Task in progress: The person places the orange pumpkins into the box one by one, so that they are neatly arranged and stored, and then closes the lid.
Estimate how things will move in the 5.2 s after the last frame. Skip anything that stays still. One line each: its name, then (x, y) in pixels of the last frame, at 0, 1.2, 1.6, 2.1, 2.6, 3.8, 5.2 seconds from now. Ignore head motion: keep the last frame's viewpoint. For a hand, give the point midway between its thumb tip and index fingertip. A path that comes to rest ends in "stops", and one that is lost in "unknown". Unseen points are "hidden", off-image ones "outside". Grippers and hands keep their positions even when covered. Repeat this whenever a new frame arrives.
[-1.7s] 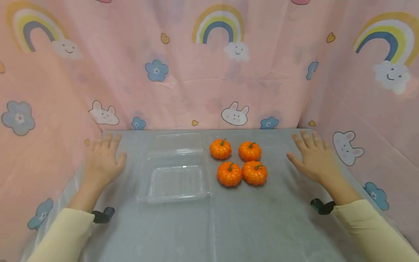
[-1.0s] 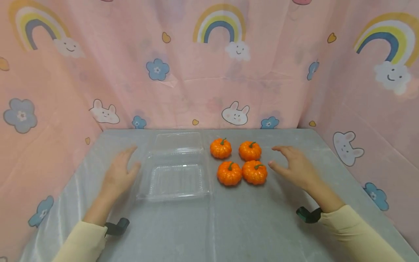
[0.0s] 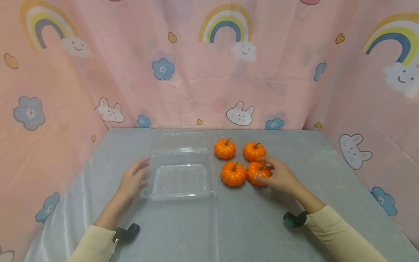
small orange pumpkin: (259, 173) (258, 165) (247, 157) (228, 152) (207, 154) (169, 176) (162, 183)
right hand: (261, 169) (262, 160) (250, 153) (231, 150) (210, 152) (173, 172) (165, 177)

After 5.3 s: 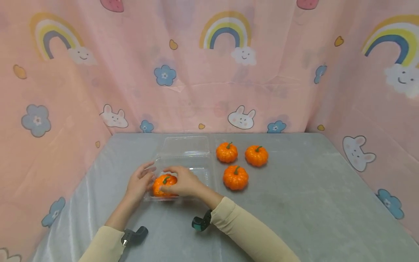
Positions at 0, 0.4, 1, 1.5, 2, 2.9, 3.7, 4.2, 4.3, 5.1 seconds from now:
small orange pumpkin: (236, 178) (236, 178) (236, 178) (236, 178) (234, 178) (235, 178) (229, 166) (217, 165) (214, 165) (196, 176)
right hand: (168, 179) (179, 174) (204, 167) (224, 164) (234, 168) (237, 172) (230, 162) (218, 161) (215, 162) (197, 174)

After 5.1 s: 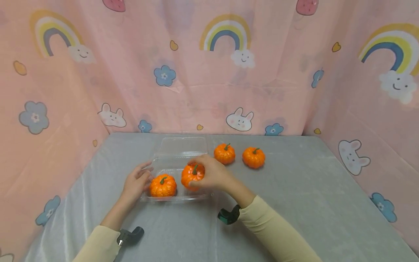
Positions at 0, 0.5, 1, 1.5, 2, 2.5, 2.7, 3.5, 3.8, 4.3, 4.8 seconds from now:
small orange pumpkin: (194, 176) (190, 181) (190, 184) stops
right hand: (195, 174) (191, 178) (190, 182) (191, 183) (192, 182) (195, 169) (200, 165) (231, 149) (245, 144) (258, 146) (260, 150)

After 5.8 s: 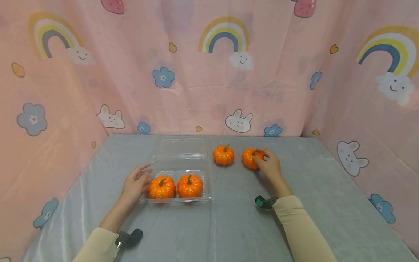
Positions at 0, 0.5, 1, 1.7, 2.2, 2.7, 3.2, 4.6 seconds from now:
small orange pumpkin: (252, 159) (249, 159) (244, 151) (229, 143) (213, 144) (199, 147) (186, 149) (168, 164)
right hand: (262, 153) (259, 153) (253, 146) (237, 138) (220, 140) (206, 143) (192, 147) (172, 162)

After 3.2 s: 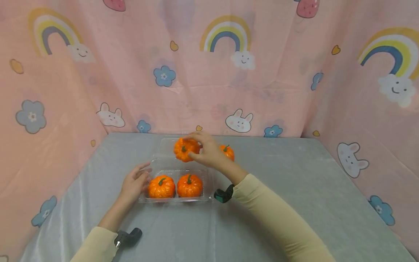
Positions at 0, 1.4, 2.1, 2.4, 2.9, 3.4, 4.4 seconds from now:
small orange pumpkin: (187, 149) (168, 164) (166, 164) (165, 164) (164, 163) (163, 164) (164, 167)
right hand: (192, 146) (172, 162) (171, 162) (171, 162) (171, 161) (169, 163) (179, 159)

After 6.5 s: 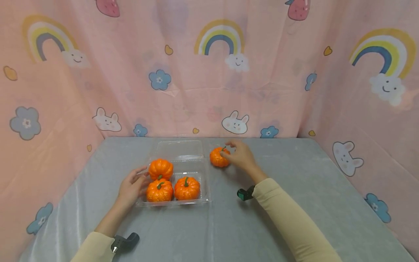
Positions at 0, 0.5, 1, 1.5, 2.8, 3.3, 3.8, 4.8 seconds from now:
small orange pumpkin: (220, 157) (220, 157) (220, 157) (219, 158) (214, 150) (206, 151) (199, 154) (191, 163)
right hand: (229, 149) (228, 152) (230, 154) (229, 154) (223, 148) (215, 149) (208, 152) (199, 161)

